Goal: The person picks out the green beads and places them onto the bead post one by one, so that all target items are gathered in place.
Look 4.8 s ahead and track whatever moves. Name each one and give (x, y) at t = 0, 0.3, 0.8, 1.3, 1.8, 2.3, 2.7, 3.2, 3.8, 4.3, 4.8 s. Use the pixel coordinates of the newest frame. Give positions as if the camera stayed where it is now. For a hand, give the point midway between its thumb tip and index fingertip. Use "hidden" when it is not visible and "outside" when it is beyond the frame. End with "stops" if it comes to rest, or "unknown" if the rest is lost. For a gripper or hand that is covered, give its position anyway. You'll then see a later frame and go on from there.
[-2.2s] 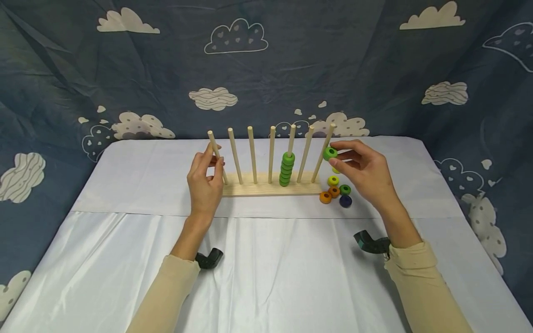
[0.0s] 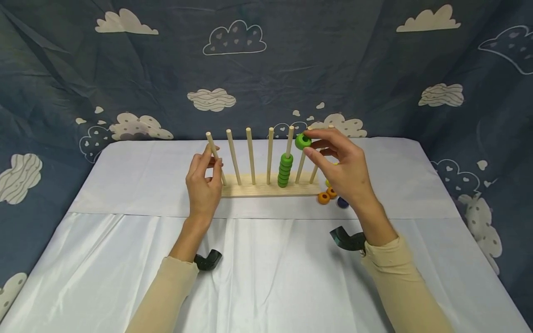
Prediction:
green wooden bead: (303, 142) (300, 136) (299, 128) (296, 127) (288, 151) stops
right hand: (313, 144) (310, 138) (308, 130) (304, 130) (303, 133) (312, 137) (318, 144) (327, 151) (338, 156) (342, 161) (345, 166)

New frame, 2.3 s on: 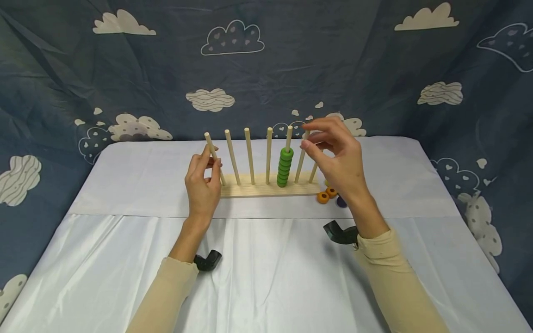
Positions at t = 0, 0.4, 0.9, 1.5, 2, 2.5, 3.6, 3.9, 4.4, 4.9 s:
right hand: (311, 136) (317, 144) (326, 150) (337, 156) (341, 160) (344, 165) (352, 178) (353, 183) (355, 189) (354, 192)

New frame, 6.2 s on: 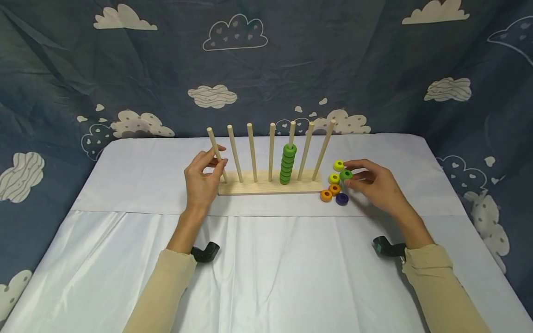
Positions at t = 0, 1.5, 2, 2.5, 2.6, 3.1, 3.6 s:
green wooden bead: (346, 175) (342, 160) (335, 157) (330, 153) (329, 152) (318, 142) (309, 134)
right hand: (352, 173) (347, 160) (342, 157) (338, 155) (338, 154) (328, 144) (318, 135)

